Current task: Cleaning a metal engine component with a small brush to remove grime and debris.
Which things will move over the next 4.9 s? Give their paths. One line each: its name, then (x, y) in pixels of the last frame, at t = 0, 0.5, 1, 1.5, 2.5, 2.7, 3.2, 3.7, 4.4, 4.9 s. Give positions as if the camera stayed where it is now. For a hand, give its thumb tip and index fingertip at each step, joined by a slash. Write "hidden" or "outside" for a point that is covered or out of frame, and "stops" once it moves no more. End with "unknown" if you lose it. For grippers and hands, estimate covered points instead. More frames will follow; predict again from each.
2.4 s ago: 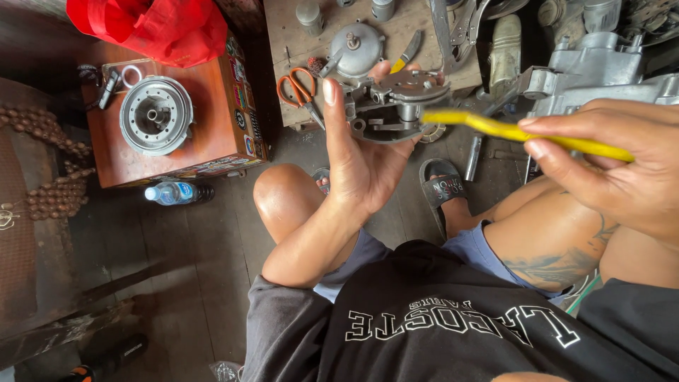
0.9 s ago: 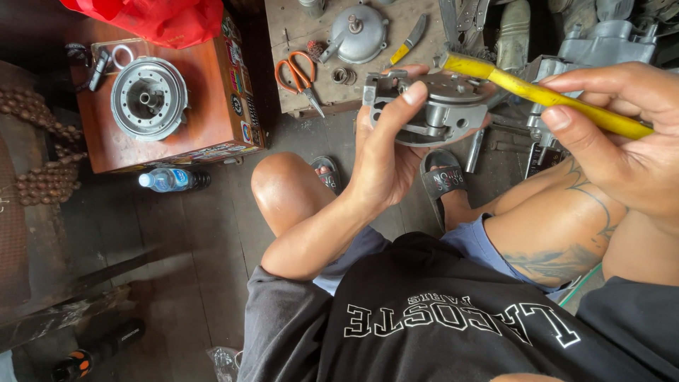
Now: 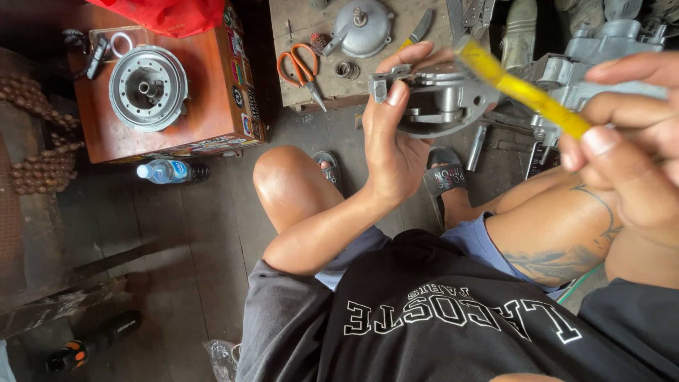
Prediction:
gray metal engine component: (437, 101) (436, 77) (408, 80) (386, 69) (394, 74) (396, 75) (395, 78) (404, 80) (407, 72) (408, 83)
small yellow brush: (536, 101) (467, 134) (456, 145) (487, 128) (480, 95) (479, 104) (481, 101) (494, 100) (508, 77) (504, 99)
left hand: (400, 89)/(425, 52) (412, 104)/(411, 59) (399, 108)/(385, 62) (383, 96)/(366, 53) (403, 87)/(375, 57) (403, 91)/(370, 56) (408, 91)/(373, 50) (438, 106)/(377, 33) (439, 113)/(390, 41) (402, 99)/(396, 66)
right hand: (590, 130)/(592, 75) (508, 174)/(476, 125) (490, 175)/(441, 171) (508, 168)/(465, 164) (511, 129)/(481, 132) (511, 135)/(480, 135) (513, 133)/(482, 137) (522, 135)/(489, 135) (532, 121)/(508, 115) (538, 124)/(512, 131)

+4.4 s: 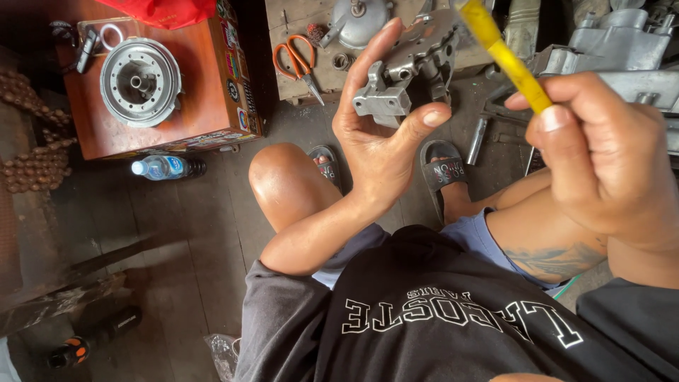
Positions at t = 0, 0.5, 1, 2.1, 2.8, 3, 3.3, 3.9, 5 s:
gray metal engine component: (410, 66) (411, 78) (418, 86) (433, 91) (424, 83) (418, 89) (436, 95) (467, 103) (543, 103)
small yellow brush: (516, 70) (511, 93) (498, 115) (505, 124) (526, 105) (522, 112) (534, 122) (545, 145) (613, 149)
left hand: (444, 110)/(392, 32) (405, 95)/(398, 59) (383, 66)/(402, 51) (457, 86)/(435, 62) (416, 69)/(409, 51) (405, 70)/(409, 56) (426, 77)/(433, 64) (459, 81)/(463, 65) (548, 70)/(550, 70)
right hand: (541, 117)/(515, 111) (547, 120)/(519, 127) (536, 110)/(523, 124) (519, 113)/(521, 113) (544, 99)/(544, 96) (547, 106)/(544, 102) (549, 117)/(544, 113) (575, 138)/(568, 126) (651, 159)/(637, 137)

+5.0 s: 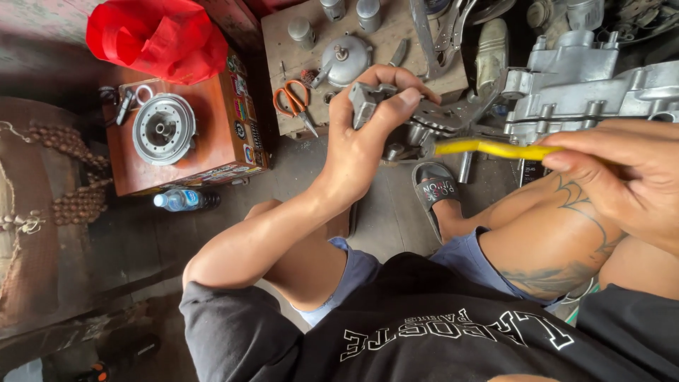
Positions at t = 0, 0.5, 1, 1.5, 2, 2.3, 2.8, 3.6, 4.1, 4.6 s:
gray metal engine component: (418, 117) (394, 99) (401, 97) (388, 90) (390, 90) (391, 95) (343, 111) (315, 130) (400, 43) (394, 68)
small yellow brush: (522, 152) (492, 138) (483, 152) (494, 127) (501, 129) (493, 134) (540, 126) (513, 126) (583, 82) (551, 99)
left hand: (410, 93)/(420, 93) (388, 73)/(397, 82) (404, 74)/(411, 82) (386, 63)/(393, 70) (389, 66)/(400, 69) (389, 65)/(402, 72) (334, 90)/(357, 79) (299, 118)/(310, 111) (369, 11)/(351, 3) (385, 35)/(392, 41)
right hand: (550, 157)/(540, 140) (509, 141)/(508, 128) (505, 148)/(503, 136) (511, 131)/(515, 121) (512, 138)/(513, 127) (514, 129)/(516, 122) (563, 125)/(560, 117) (531, 125)/(531, 121) (609, 91)/(588, 91) (561, 110)/(553, 106)

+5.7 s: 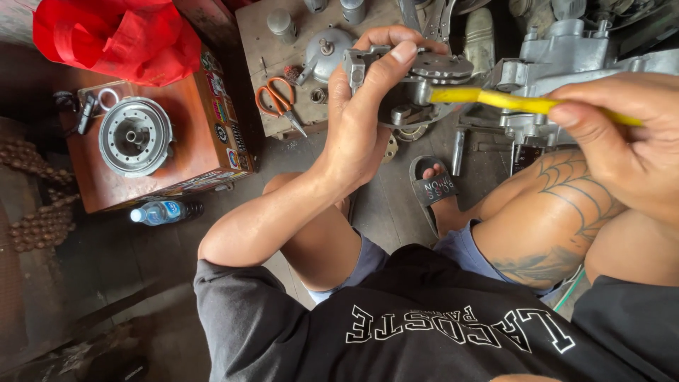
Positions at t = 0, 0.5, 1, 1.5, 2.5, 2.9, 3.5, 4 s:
small yellow brush: (528, 104) (518, 111) (513, 118) (524, 100) (512, 121) (519, 109) (526, 102) (526, 110)

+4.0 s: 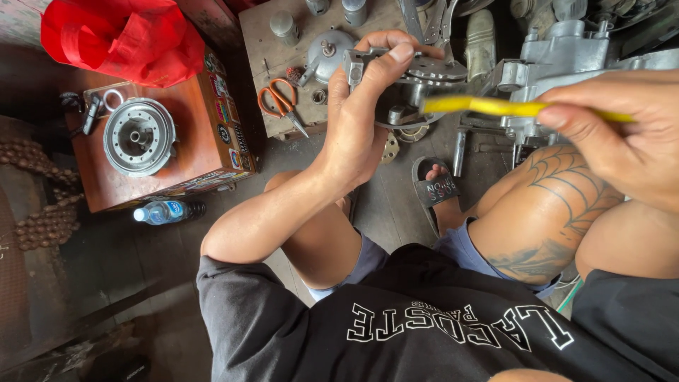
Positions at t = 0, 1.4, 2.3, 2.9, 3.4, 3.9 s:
small yellow brush: (522, 108) (521, 118) (527, 113) (511, 124) (527, 111) (526, 108)

